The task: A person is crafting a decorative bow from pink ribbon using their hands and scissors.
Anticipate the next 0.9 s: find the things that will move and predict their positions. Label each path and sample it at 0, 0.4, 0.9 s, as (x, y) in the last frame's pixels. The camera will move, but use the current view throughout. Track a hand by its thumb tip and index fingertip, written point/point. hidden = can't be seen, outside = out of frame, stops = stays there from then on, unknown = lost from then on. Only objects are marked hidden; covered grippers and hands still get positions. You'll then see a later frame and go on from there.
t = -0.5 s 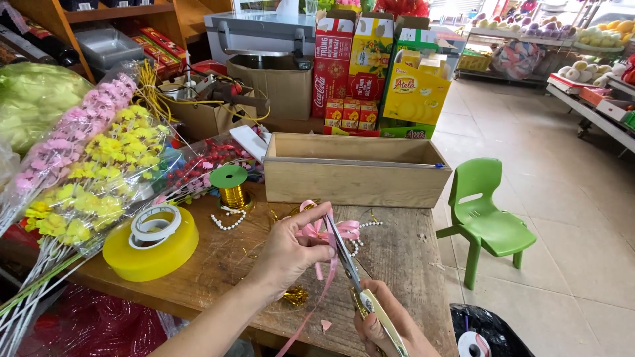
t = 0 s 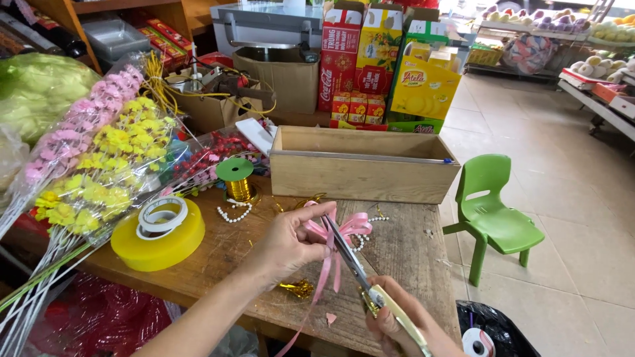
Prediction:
pink ribbon bow: (335, 234) (327, 267) (319, 306)
gold-handled scissors: (370, 293) (382, 309) (384, 329)
left hand: (332, 257)/(335, 204) (306, 284)/(339, 241) (297, 312)/(339, 290)
right hand: (376, 307)/(358, 296) (387, 328)/(363, 312) (395, 345)/(373, 337)

